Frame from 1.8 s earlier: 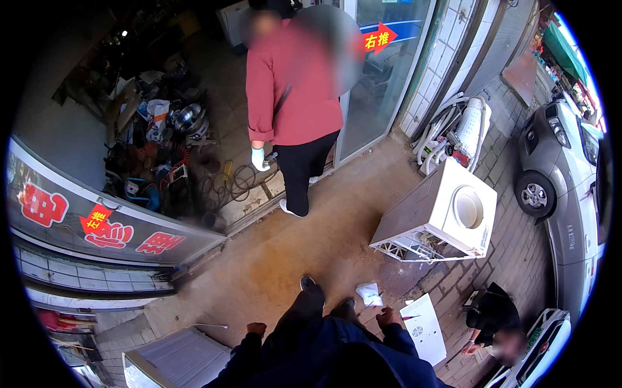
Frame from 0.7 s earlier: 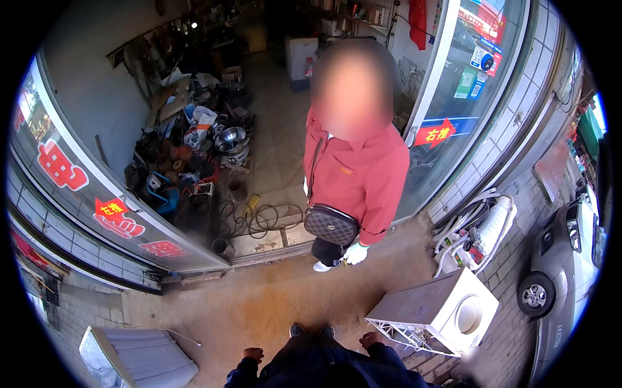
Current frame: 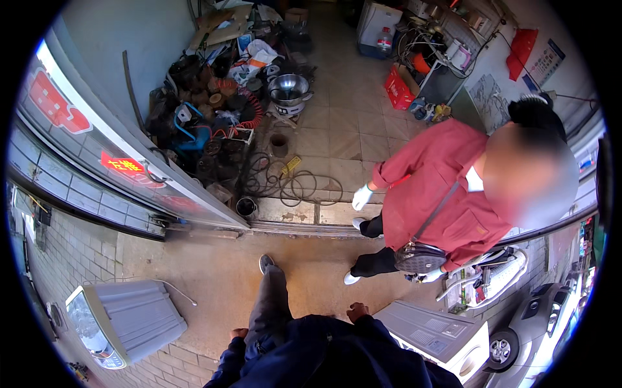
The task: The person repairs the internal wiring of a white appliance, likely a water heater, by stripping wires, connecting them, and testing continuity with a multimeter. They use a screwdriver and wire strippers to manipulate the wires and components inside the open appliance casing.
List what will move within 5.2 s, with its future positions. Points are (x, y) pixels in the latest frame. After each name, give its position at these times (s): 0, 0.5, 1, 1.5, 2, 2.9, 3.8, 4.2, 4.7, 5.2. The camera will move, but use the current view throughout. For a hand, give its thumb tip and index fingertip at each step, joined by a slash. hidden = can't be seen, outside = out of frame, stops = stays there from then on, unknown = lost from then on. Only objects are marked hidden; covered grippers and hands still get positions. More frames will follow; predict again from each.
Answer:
left hand: (248, 327)/(248, 328) (226, 239)/(227, 240) (278, 172)/(274, 174) (324, 66)/(324, 68) (334, 52)/(334, 56) (325, 8)/(324, 9) outside outside stops
right hand: (346, 311)/(350, 306) (317, 220)/(322, 216) (357, 105)/(359, 105) (397, 108)/(400, 113) (381, 49)/(383, 51) (363, 20)/(364, 22) outside outside outside outside

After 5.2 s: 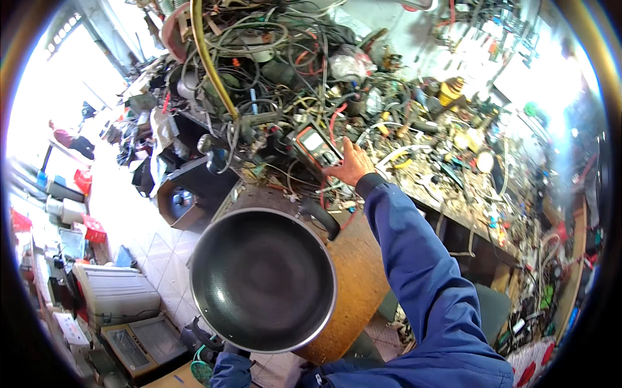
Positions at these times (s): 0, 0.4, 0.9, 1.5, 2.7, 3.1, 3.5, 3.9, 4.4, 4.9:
multimeter in grey tray case: (317, 147) (312, 133) (362, 47) (263, 178) outside outside (104, 343) (76, 281) (57, 218) (51, 195)
test probe with red lead: hidden hidden hidden hidden (371, 341) (156, 357) (108, 307) (104, 234) (112, 211) (85, 159)
test probe with black lead: hidden hidden hidden hidden (366, 342) (160, 361) (108, 305) (104, 235) (111, 213) (85, 160)
left hand: (263, 328)/(259, 319) (262, 331)/(255, 325) (275, 374)/(273, 370) (276, 227)/(297, 174) outside outside (102, 353)/(102, 346) (73, 288)/(73, 280) (52, 220)/(55, 215) (48, 195)/(50, 193)
right hand: (327, 172)/(346, 140) (317, 160)/(337, 122) (384, 105)/(403, 23) (366, 262)/(415, 64) (355, 340)/(363, 330) (155, 355)/(161, 362) (106, 308)/(110, 311) (103, 235)/(104, 234) (109, 212)/(113, 213) (83, 160)/(87, 161)

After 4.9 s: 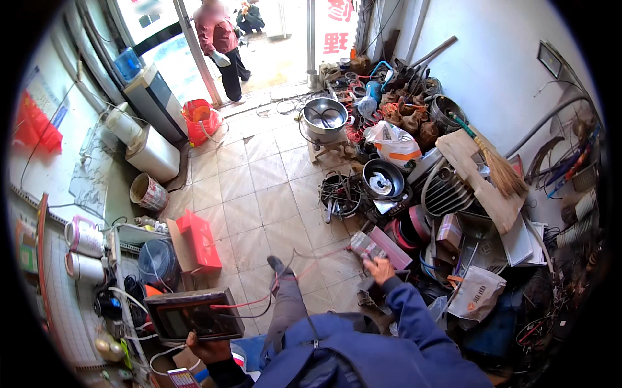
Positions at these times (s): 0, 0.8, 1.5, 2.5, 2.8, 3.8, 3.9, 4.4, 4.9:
multimeter in grey tray case: (194, 316) (223, 60) (261, 18) (248, 11) (244, 12) (235, 39) (235, 38) (236, 37) (240, 57)
test probe with red lead: (369, 260) (307, 125) (303, 51) (278, 8) (260, 8) (238, 37) (237, 37) (239, 37) (240, 30)
test probe with black lead: (366, 262) (305, 126) (302, 52) (278, 8) (260, 8) (238, 37) (237, 37) (238, 37) (240, 30)
left hand: (192, 334)/(190, 307) (211, 67)/(221, 68) (257, 16)/(262, 20) (248, 8)/(247, 11) (243, 9)/(242, 12) (233, 37)/(235, 41) (232, 36)/(234, 40) (234, 36)/(235, 40) (239, 56)/(238, 58)
right hand: (367, 265)/(374, 269) (305, 125)/(305, 128) (303, 50)/(302, 52) (276, 9)/(276, 10) (259, 9)/(260, 9) (239, 37)/(237, 37) (238, 37)/(236, 37) (240, 37)/(238, 37) (235, 29)/(237, 30)

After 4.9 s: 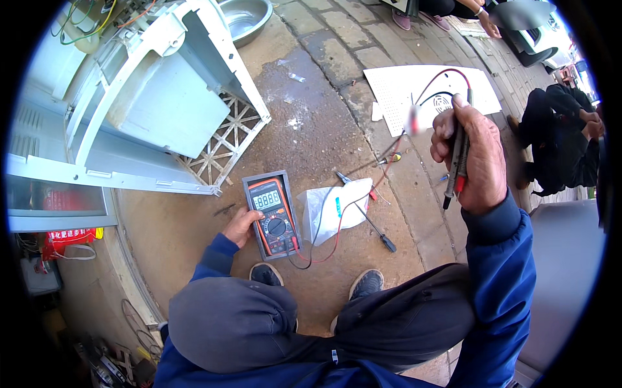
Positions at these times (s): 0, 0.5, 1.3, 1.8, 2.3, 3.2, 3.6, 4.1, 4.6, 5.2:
multimeter in grey tray case: (272, 215) (276, 207) (241, 224) (241, 224) (241, 224) (261, 207) stops
test probe with red lead: (463, 165) (434, 173) (233, 114) (191, 222) outside (289, 71) (280, 156) (244, 135) (247, 117) (244, 103)
test probe with black lead: (453, 172) (423, 181) (217, 133) (111, 160) (77, 133) (278, 206) (274, 182) (236, 131) (243, 113) (233, 85)
yellow and green wire bundle: (87, 26) (87, 26) (87, 26) (87, 26) (87, 26) (87, 26) (87, 26) (87, 26) (87, 26) outside
left hand: (260, 213)/(266, 205) (265, 205)/(266, 204) (213, 158)/(220, 149) (113, 150)/(107, 135) (82, 113)/(83, 91) (265, 212)/(261, 199) (269, 196)/(266, 189) (121, 71)/(117, 54) (122, 53)/(109, 37) (137, 2)/(128, 4)
right hand: (461, 98)/(449, 132) (420, 106)/(412, 146) (197, 99)/(206, 113) (148, 233)/(183, 236) outside (250, 67)/(267, 85) (278, 164)/(271, 143) (229, 138)/(231, 128) (229, 124)/(225, 110) (205, 95)/(212, 104)

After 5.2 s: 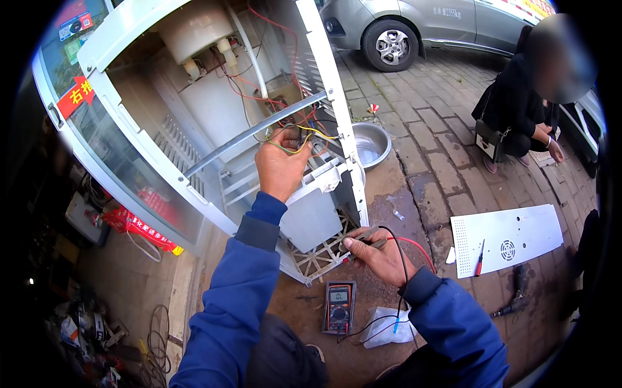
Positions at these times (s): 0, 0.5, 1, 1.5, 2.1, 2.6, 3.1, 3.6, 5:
test probe with red lead: (365, 249) (374, 166) (367, 166) (364, 170) (373, 166) (362, 166) (362, 167) (361, 165) (382, 156)
test probe with black lead: (363, 237) (371, 153) (364, 157) (363, 162) (373, 155) (361, 156) (361, 157) (361, 155) (381, 146)
small round thermostat with dark wires: (294, 143) (313, 162) (317, 157) (319, 157) (317, 155) (319, 152) (319, 154) (320, 155) (302, 151)
yellow and green wire bundle: (296, 138) (292, 143) (292, 144) (299, 157) (298, 155) (301, 155) (302, 158) (301, 159) (291, 147)
left hand: (309, 143)/(300, 138) (303, 150)/(310, 152) (300, 157)/(313, 149) (321, 165)/(320, 150) (321, 164)/(317, 150) (324, 164)/(317, 147) (324, 166)/(316, 148) (324, 163)/(317, 147) (296, 166)/(298, 156)
right hand: (347, 239)/(346, 241) (376, 144)/(363, 148) (354, 154)/(345, 150) (351, 160)/(342, 154) (363, 151)/(351, 151) (354, 150)/(343, 153) (353, 151)/(341, 155) (351, 147)/(340, 155) (376, 139)/(368, 145)

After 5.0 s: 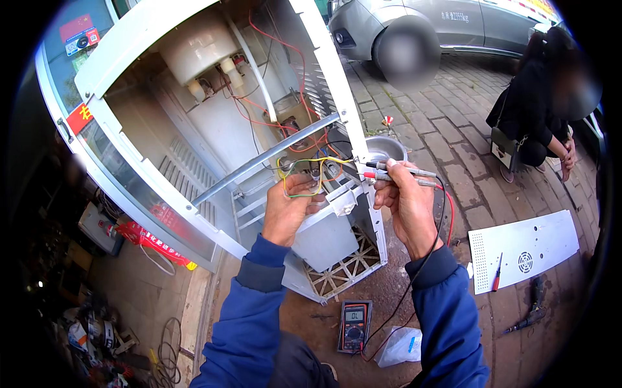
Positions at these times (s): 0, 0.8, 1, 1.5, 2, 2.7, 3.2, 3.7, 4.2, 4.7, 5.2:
test probe with red lead: (399, 179) (419, 173) (420, 173) (426, 175) (421, 177) (407, 182) (401, 186) (349, 221) (331, 205) (331, 206) (324, 200)
test probe with black lead: (398, 169) (422, 165) (423, 163) (428, 166) (423, 168) (408, 171) (401, 175) (344, 211) (332, 193) (335, 194) (331, 188)
small flanged thermostat with red wires: hidden hidden hidden hidden hidden (311, 151) (294, 165) (286, 179) (280, 182) stops
yellow and green wire bundle: (303, 172) (298, 173) (298, 167) (305, 166) (312, 160) (307, 162) (299, 178) (303, 177) (304, 165) stops
left hand: (310, 190)/(312, 180) (269, 193)/(275, 184) (287, 178)/(292, 168) (299, 167)/(308, 160) (318, 147)/(322, 144) (312, 145)/(321, 146) (288, 172)/(290, 168) (283, 184)/(285, 166) (279, 189)/(280, 169) stops
right hand: (393, 162)/(385, 168) (414, 155)/(405, 163) (414, 154)/(405, 163) (420, 156)/(409, 164) (415, 159)/(404, 165) (400, 164)/(389, 171) (390, 169)/(379, 176) (326, 217)/(323, 219) (320, 188)/(311, 194) (317, 187)/(307, 190) (310, 183)/(302, 184)

